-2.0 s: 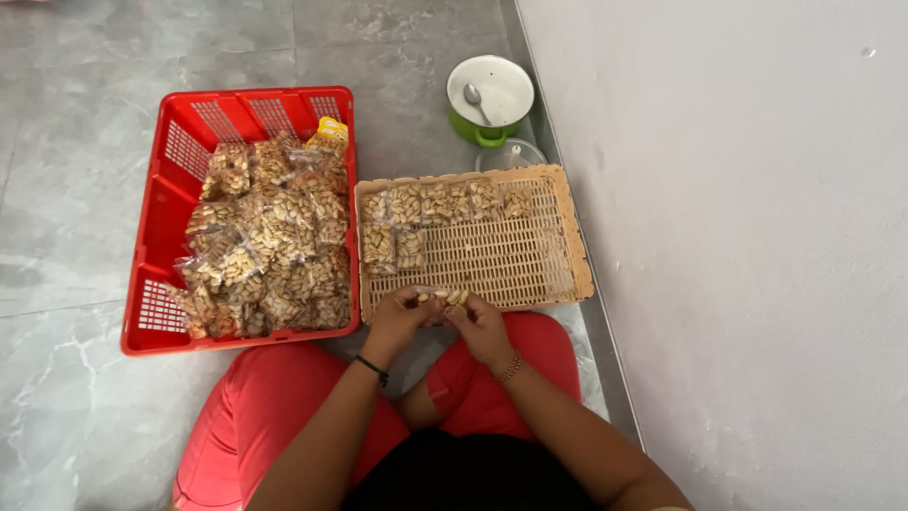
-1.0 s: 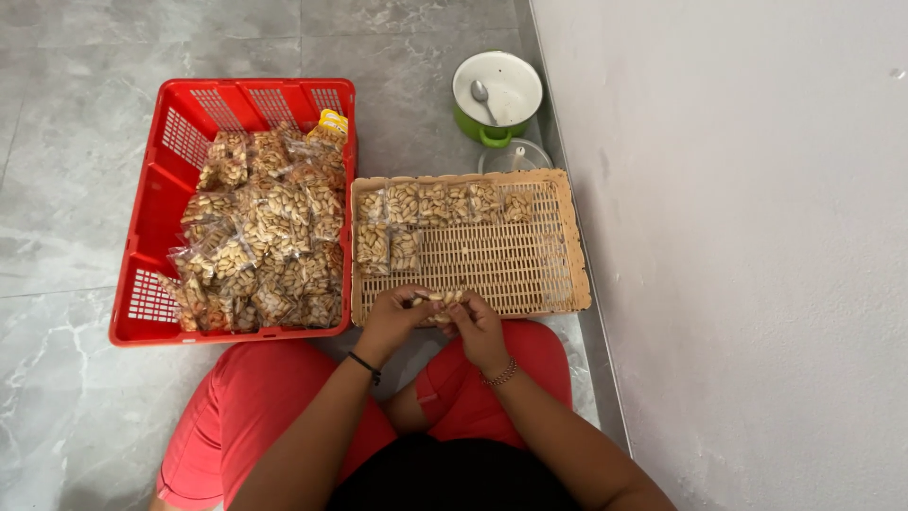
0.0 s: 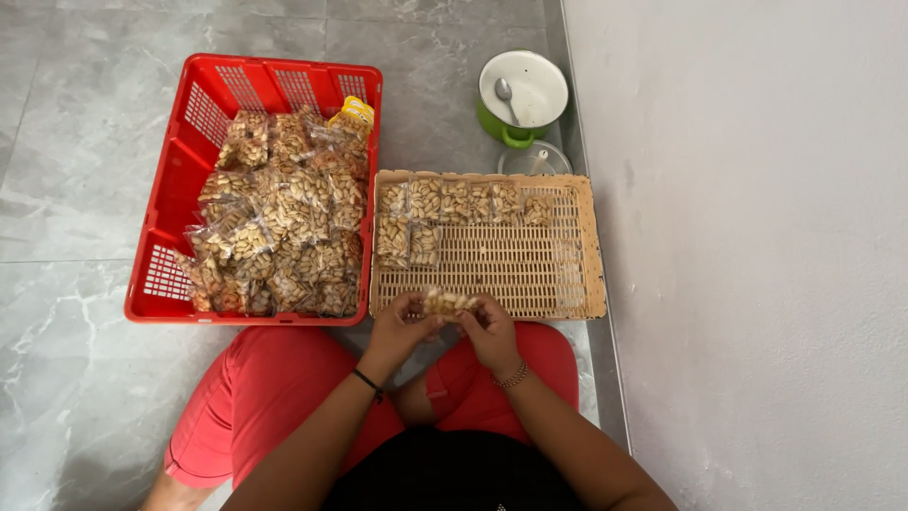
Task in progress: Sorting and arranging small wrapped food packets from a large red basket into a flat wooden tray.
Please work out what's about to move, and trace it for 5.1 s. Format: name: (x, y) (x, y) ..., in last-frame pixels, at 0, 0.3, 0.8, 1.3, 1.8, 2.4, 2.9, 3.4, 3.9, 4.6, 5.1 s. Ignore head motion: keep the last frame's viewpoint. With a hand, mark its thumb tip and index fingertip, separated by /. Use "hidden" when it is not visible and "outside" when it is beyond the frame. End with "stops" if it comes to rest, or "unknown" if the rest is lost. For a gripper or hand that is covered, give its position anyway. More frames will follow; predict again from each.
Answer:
clear packet of peanuts: (448, 302) (431, 318) (444, 310) (450, 279) (429, 242) stops
clear packet of peanuts: hidden hidden hidden hidden hidden hidden hidden (426, 299) (450, 304) (446, 311) (452, 313)
left hand: (444, 318)/(426, 298) (433, 309)/(429, 298) (448, 319)/(441, 307) (393, 283)/(394, 274) (249, 274)/(243, 263) (314, 301)/(295, 273) (286, 273)/(284, 263) (426, 303)/(428, 270) (447, 323)/(440, 288) (449, 314)/(442, 292) (451, 319)/(445, 305)
right hand: (464, 309)/(461, 308) (449, 325)/(440, 319) (459, 315)/(454, 315) (460, 297)/(459, 295) (435, 255)/(447, 236) (455, 260)/(468, 233) (482, 284)/(484, 251) (456, 321)/(452, 295) (462, 322)/(467, 316) (454, 324)/(454, 309) (454, 331)/(459, 322)

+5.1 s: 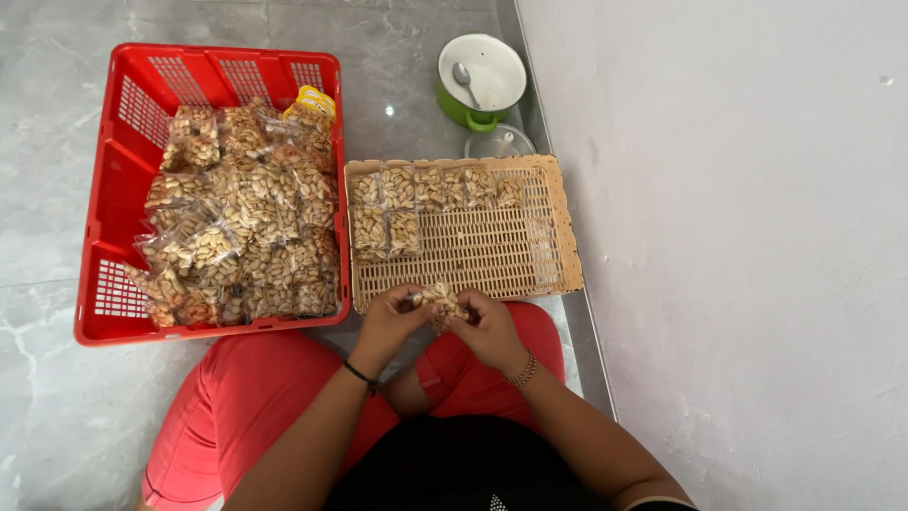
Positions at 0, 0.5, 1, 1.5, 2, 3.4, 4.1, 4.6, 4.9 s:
clear packet of peanuts: (441, 302) (437, 299) (412, 235) (404, 231) stops
clear packet of peanuts: hidden hidden hidden hidden hidden (422, 268) (467, 288) (471, 294) (453, 283)
left hand: (440, 309)/(433, 296) (427, 299)/(422, 287) (421, 299)/(420, 289) (418, 298)/(418, 287) (318, 248)/(319, 241) (396, 256)/(398, 252) (454, 291)/(453, 274) (455, 297)/(453, 281) (446, 290)/(438, 276)
right hand: (445, 320)/(448, 311) (444, 298)/(446, 299) (421, 234)/(436, 235) (425, 249)/(427, 247) (436, 314)/(437, 308) (457, 297)/(458, 265) (469, 302)/(472, 288) (488, 287)/(475, 288) (476, 283)/(469, 266)

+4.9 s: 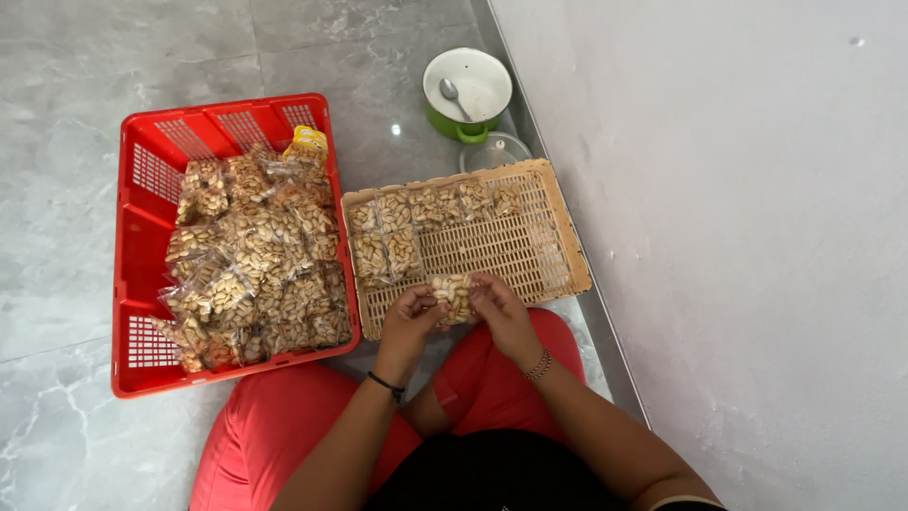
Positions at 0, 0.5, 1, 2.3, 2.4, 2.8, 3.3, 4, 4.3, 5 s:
clear packet of peanuts: (453, 298) (467, 246) (436, 246) (430, 250) (430, 250) (430, 250) (430, 250) hidden hidden hidden
clear packet of peanuts: hidden hidden hidden (313, 287) (315, 282) (437, 297) (440, 299) (443, 249) (437, 246) (435, 249)
left hand: (448, 306)/(440, 292) (403, 283)/(402, 273) (399, 281)/(398, 275) (317, 292)/(296, 286) (322, 287)/(303, 279) (445, 303)/(436, 289) (430, 296)/(436, 286) stops
right hand: (476, 296)/(468, 279) (473, 248)/(482, 238) (440, 248)/(448, 250) (445, 323)/(446, 319) (444, 320)/(443, 310) (447, 302)/(443, 303) (448, 304)/(448, 303) (452, 248)/(453, 249) (447, 242)/(454, 234) (451, 250)/(451, 246)

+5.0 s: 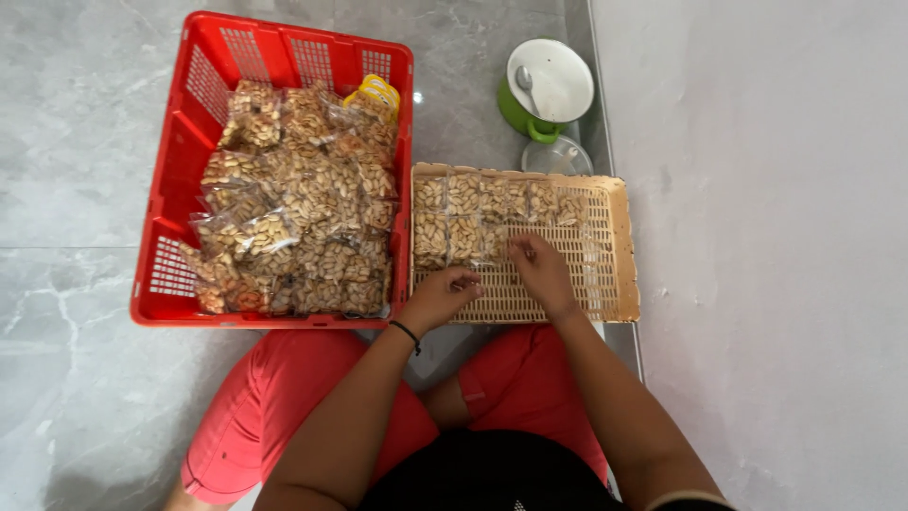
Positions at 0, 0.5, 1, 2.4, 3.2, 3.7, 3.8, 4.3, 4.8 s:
clear packet of peanuts: hidden hidden (350, 212) (491, 293) (478, 295) (475, 294) (487, 277) (525, 244) (511, 244)
left hand: (483, 286)/(482, 277) (361, 219)/(361, 211) (359, 234)/(341, 212) (494, 315)/(479, 283) (471, 290)/(467, 280) (478, 295)/(473, 283) (481, 298)/(469, 270) (474, 296)/(473, 278) (473, 296)/(472, 279)
right hand: (514, 245)/(511, 241) (500, 305)/(496, 302) (499, 303)/(495, 303) (495, 310)/(498, 299) (485, 301)/(485, 287) (484, 301)/(483, 289) (503, 280)/(501, 273) (536, 252)/(543, 245) (529, 253)/(534, 242)

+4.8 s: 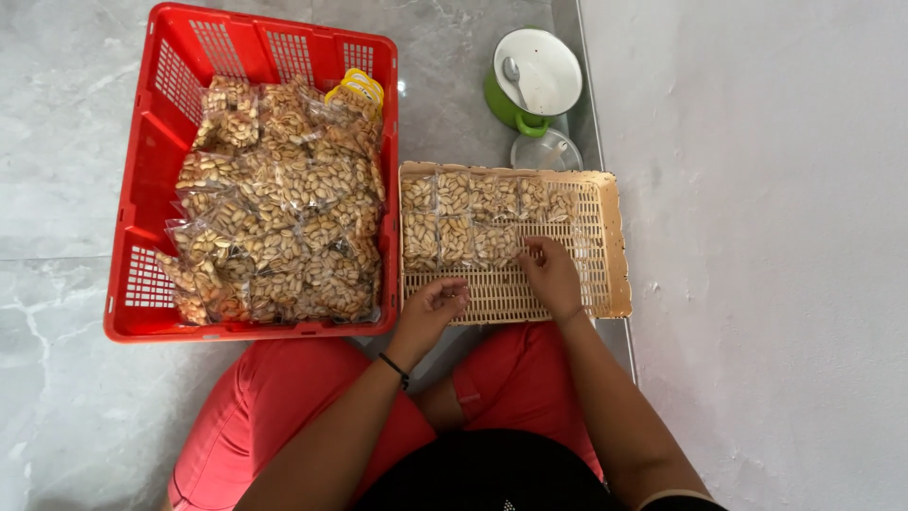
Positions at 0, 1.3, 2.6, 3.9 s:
clear packet of peanuts: hidden (341, 268) (490, 318) (484, 311)
left hand: (467, 300)/(465, 282) (343, 287)/(334, 278) (472, 305)/(468, 291) (468, 312)/(459, 297)
right hand: (522, 253)/(527, 241) (493, 307)/(488, 306) (499, 323)/(495, 312) (497, 312)/(495, 307)

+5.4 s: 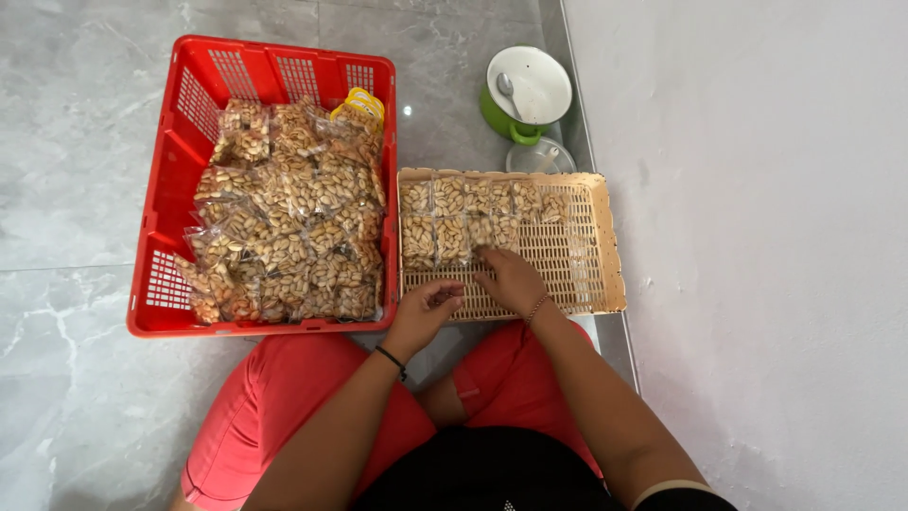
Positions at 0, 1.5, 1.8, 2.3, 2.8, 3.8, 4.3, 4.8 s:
clear packet of peanuts: hidden (345, 248) (430, 265) (486, 303) (494, 294) (550, 245) (525, 241) (530, 242)
left hand: (462, 300)/(462, 283) (340, 257)/(333, 245) (414, 272)/(406, 248) (487, 313)/(482, 296) (497, 312)/(486, 291) stops
right hand: (471, 273)/(477, 256) (480, 327)/(477, 309) (490, 324)/(485, 298) (498, 317)/(497, 313) (499, 315)/(504, 306) (554, 257)/(558, 266) (535, 249)/(536, 250) (506, 291)/(510, 273)

